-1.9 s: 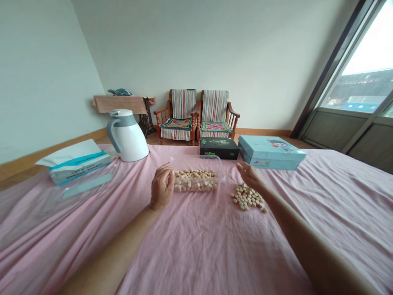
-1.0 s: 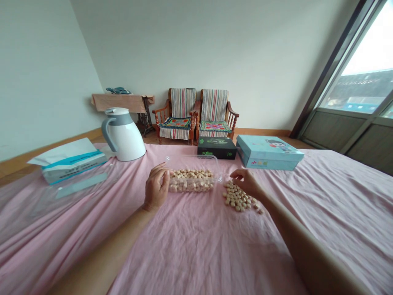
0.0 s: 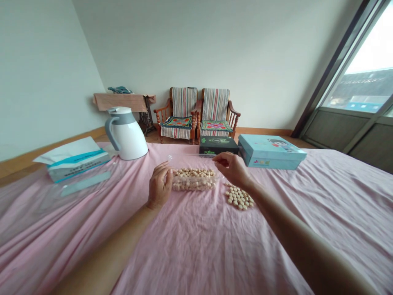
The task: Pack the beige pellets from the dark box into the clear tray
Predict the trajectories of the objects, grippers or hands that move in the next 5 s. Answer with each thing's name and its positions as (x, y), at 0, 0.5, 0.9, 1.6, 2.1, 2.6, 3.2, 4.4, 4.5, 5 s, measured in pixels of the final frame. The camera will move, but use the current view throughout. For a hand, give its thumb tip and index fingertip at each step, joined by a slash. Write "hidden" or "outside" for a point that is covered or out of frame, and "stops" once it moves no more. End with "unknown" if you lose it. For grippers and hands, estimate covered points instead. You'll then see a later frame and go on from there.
right hand: (219, 163)/(215, 160) (229, 183)/(227, 183) (230, 167)/(229, 166) (234, 178)/(231, 177) (231, 167)/(228, 166) (238, 178)/(235, 179) (230, 182)/(228, 183) (240, 182)/(238, 183) (238, 183)/(235, 183) (235, 169)/(237, 172)

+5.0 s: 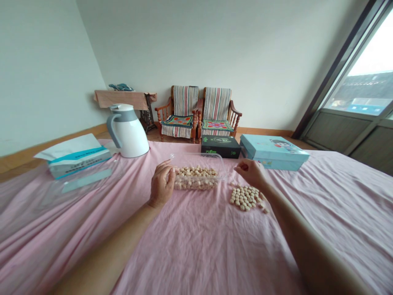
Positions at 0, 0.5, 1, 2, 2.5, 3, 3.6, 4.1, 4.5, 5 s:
right hand: (236, 169)/(238, 172) (234, 178)/(231, 178) (229, 163)/(228, 158) (230, 160)/(230, 161) (237, 188)/(233, 190) (230, 162)/(228, 158) (239, 192)/(233, 194) (235, 160)/(233, 159) (242, 170)/(244, 165) (236, 209)/(242, 185)

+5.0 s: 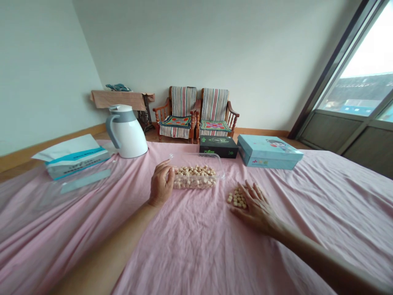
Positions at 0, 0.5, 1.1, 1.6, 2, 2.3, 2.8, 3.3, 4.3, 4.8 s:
pile of beige pellets: (239, 197) (238, 180) (238, 183) stops
single beige pellet: hidden hidden hidden (144, 263) (144, 263) (144, 263) (144, 263) (144, 263) (177, 179) hidden
left hand: (173, 169)/(178, 173) (173, 169)/(178, 173) (172, 169)/(178, 172) (172, 169)/(178, 172) (171, 168)/(176, 171) (170, 168)/(176, 170) (170, 168)/(176, 167) (167, 168)/(169, 160) (177, 185)/(178, 183) (180, 180)/(180, 177)
right hand: (233, 207)/(240, 183) (225, 182)/(228, 173) (245, 174)/(240, 174) (234, 159)/(230, 158) (223, 189)/(226, 195) (223, 194)/(227, 201) (236, 176)/(241, 186) (240, 191)/(244, 201) (238, 192)/(243, 201) (232, 183)/(227, 183)

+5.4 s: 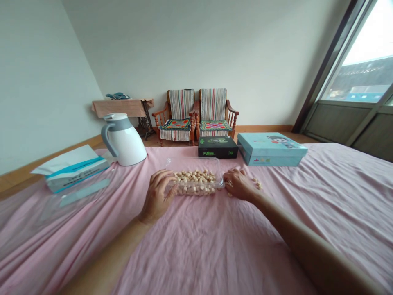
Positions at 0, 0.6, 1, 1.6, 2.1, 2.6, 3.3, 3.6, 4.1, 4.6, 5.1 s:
left hand: (175, 185)/(176, 181) (175, 186)/(175, 187) (175, 185)/(175, 179) (169, 180)/(168, 172) (169, 180)/(169, 173) stops
right hand: (228, 184)/(225, 186) (230, 162)/(226, 161) (222, 188)/(222, 189) (229, 166)/(223, 163) (234, 180)/(232, 181) (232, 185)/(230, 186) (230, 175)/(226, 175) (233, 179)/(227, 179) (232, 165)/(226, 163) (235, 177)/(230, 178) (224, 162)/(221, 157)

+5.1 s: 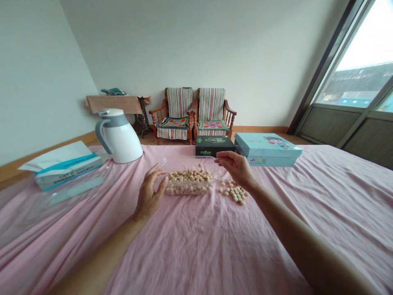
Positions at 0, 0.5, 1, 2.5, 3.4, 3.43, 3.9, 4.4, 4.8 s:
right hand: (222, 161)/(218, 157) (225, 181)/(224, 184) (221, 162)/(217, 158) (228, 170)/(225, 168) (230, 173)/(225, 170) (228, 171)/(224, 168) (233, 182)/(231, 185) (222, 168)/(219, 163) (235, 178)/(231, 179)

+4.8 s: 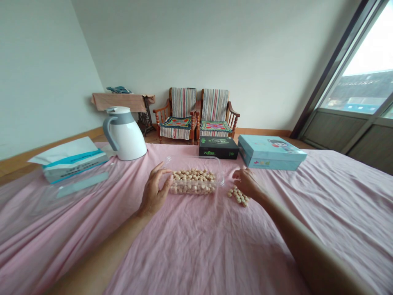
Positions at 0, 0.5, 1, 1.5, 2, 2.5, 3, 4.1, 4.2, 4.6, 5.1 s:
right hand: (238, 180)/(234, 180) (226, 167)/(224, 162) (243, 174)/(238, 170) (241, 174)/(237, 172) (231, 183)/(228, 182) (234, 162)/(228, 157) (254, 180)/(251, 180) (235, 169)/(232, 165) (232, 165)/(227, 157) (252, 184)/(248, 185) (237, 164)/(232, 160)

